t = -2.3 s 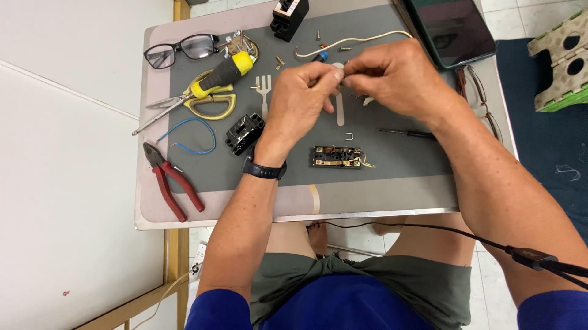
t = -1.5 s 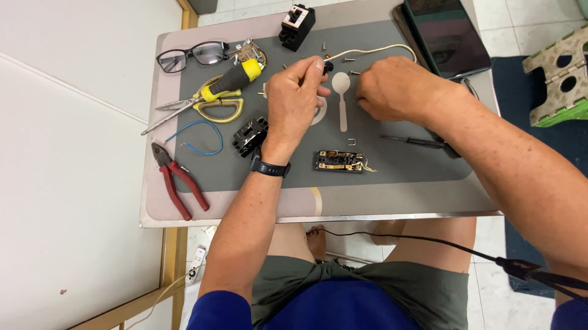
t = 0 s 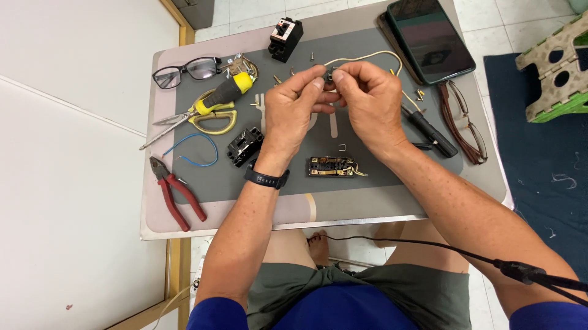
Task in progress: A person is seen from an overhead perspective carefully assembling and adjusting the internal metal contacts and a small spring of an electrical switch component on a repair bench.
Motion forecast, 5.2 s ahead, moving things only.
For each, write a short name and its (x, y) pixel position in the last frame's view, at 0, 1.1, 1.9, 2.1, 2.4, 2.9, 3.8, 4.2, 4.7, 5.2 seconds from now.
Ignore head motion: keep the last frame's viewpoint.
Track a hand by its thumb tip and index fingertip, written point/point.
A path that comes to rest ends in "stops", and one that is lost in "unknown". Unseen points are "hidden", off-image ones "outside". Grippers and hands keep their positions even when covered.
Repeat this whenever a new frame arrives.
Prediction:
small black switch lever with wire link: (329, 77) (325, 81) (325, 86) (323, 87) (325, 87) (328, 86) (337, 84) (336, 86) stops
left hand: (320, 83)/(323, 67) (320, 86)/(320, 70) (328, 95)/(326, 74) (329, 93)/(328, 76) (328, 93)/(328, 82) (331, 93)/(330, 82) (330, 91)/(334, 76) (332, 94)/(332, 83) stops
right hand: (338, 74)/(333, 74) (332, 88)/(333, 67) (334, 86)/(331, 73) (338, 87)/(330, 77) (339, 85)/(335, 86) (340, 83)/(342, 97) (346, 87)/(339, 92) (342, 89)/(342, 81) (340, 92)/(340, 79) (343, 89)/(342, 89)

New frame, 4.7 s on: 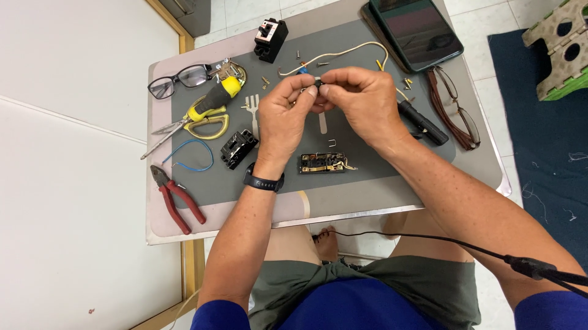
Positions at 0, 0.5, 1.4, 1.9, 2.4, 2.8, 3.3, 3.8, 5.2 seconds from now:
small black switch lever with wire link: (318, 83) (319, 87) (325, 94) (320, 89) (320, 83) (326, 83) (328, 93) (331, 100) (326, 101)
left hand: (314, 90)/(314, 79) (312, 91)/(312, 80) (318, 97)/(318, 85) (319, 94)/(315, 80) (322, 90)/(313, 71) (318, 91)/(317, 72) (316, 96)/(319, 72) (323, 108)/(331, 84) (320, 104)/(321, 82)
right hand: (323, 89)/(323, 76) (325, 85)/(323, 86) (332, 96)/(334, 87) (327, 94)/(330, 83) (330, 83)/(322, 98) (339, 87)/(331, 91) (337, 99)/(339, 107) (339, 103)/(346, 112) (336, 114)/(328, 96)

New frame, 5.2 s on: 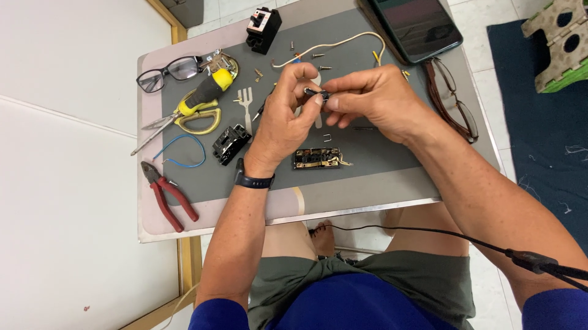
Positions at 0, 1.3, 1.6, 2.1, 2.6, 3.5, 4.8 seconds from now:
small black switch lever with wire link: (321, 93) (310, 78) (314, 79) (314, 78) (315, 77) (312, 78) (320, 80)
brass contact bracket with white plastic piece: hidden (348, 101) (344, 87) (337, 83) (332, 85) stops
left hand: (315, 97)/(315, 74) (310, 82)/(300, 57) (312, 83)/(305, 61) (313, 83)/(307, 59) (313, 81)/(305, 57) (309, 80)/(302, 62) (313, 82)/(308, 75)
right hand: (330, 107)/(323, 89) (352, 105)/(356, 99) (350, 92)/(344, 90) (346, 82)/(334, 78) (341, 85)/(330, 82) (341, 84)/(330, 80) (340, 81)/(331, 77)

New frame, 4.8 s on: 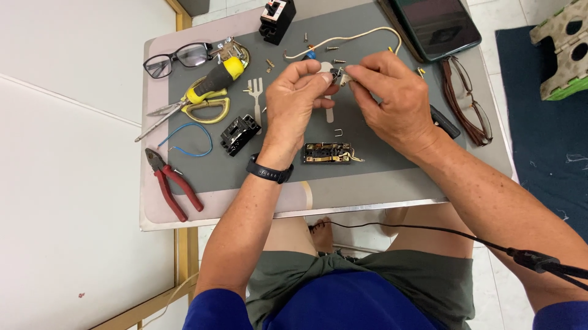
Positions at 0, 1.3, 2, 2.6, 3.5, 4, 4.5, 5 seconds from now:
small black switch lever with wire link: (334, 73) (334, 83) (336, 85) (339, 83) (339, 86) (342, 90) stops
brass contact bracket with white plastic piece: (344, 78) (339, 78) (340, 91) (346, 92) (350, 83) stops
left hand: (328, 76)/(322, 68) (330, 79)/(325, 71) (338, 65)/(332, 74) (342, 79)/(340, 97) (338, 80)/(343, 93) (339, 88)/(345, 99) (341, 86)/(342, 102) (339, 87)/(339, 103)
right hand: (357, 75)/(348, 70) (346, 85)/(341, 87) (350, 92)/(346, 76) (349, 82)/(349, 78) (356, 81)/(356, 69) (357, 75)/(356, 83) (358, 75)/(359, 90) (362, 71)/(356, 85)

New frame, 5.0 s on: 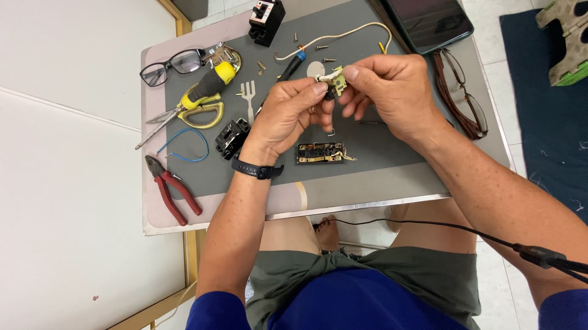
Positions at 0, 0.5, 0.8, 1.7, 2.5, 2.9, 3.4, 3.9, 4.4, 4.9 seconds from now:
small black switch lever with wire link: (329, 91) (318, 83) (321, 82) (325, 77) (317, 70) (313, 70) (310, 74) (319, 80) (313, 84) (321, 84)
brass contact bracket with white plastic piece: (336, 80) (323, 68) (325, 66) (319, 65) (312, 55) (312, 54) (309, 60) (324, 66) (319, 76) (324, 74)
left hand: (324, 87)/(325, 102) (312, 77)/(317, 85) (313, 76)/(316, 84) (317, 80)/(321, 68) (308, 70)/(319, 75) (304, 69)/(316, 71) (303, 70)/(318, 74) (311, 73)/(325, 82) (310, 77)/(316, 94) (316, 72)/(319, 98)
right hand: (345, 70)/(341, 85) (330, 90)/(326, 89) (329, 85)/(327, 88) (337, 75)/(332, 75) (335, 74)/(328, 71) (326, 82)/(321, 67) (332, 71)/(323, 57) (331, 77)/(329, 60) (327, 68)/(322, 71) (329, 75)/(323, 62)

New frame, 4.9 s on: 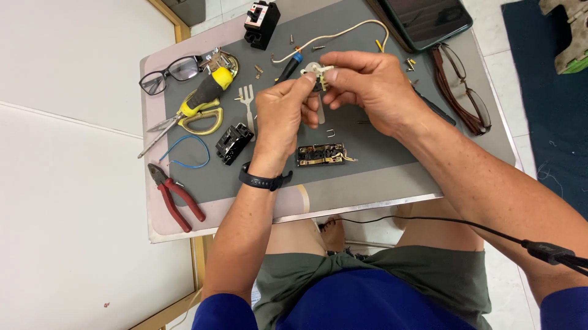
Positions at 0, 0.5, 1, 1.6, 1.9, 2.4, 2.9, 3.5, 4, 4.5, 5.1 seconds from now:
small black switch lever with wire link: (318, 85) (323, 88) (328, 78) (332, 73) (331, 77) (333, 87) (332, 96) (319, 79) (319, 74) (319, 74) (331, 89)
brass contact bracket with white plastic piece: (321, 75) (330, 75) (342, 68) (345, 64) (339, 66) (333, 77) (339, 102) (327, 81) (329, 79) (327, 78) (337, 98)
left hand: (312, 74)/(317, 99) (318, 82)/(318, 73) (324, 97)/(319, 54) (330, 92)/(323, 51) (316, 78)/(320, 50) (328, 95)/(333, 62) (331, 100)/(336, 83) (313, 83)/(318, 67) (325, 91)/(320, 63) (323, 86)/(320, 60) (331, 99)/(341, 84)
right hand: (326, 76)/(319, 63) (329, 82)/(323, 60) (333, 79)/(334, 60) (340, 71)/(344, 50) (339, 74)/(337, 47) (338, 82)/(322, 62) (336, 92)/(316, 93) (328, 90)/(326, 82) (332, 86)/(331, 78) (329, 86)/(328, 64) (344, 87)/(340, 91)

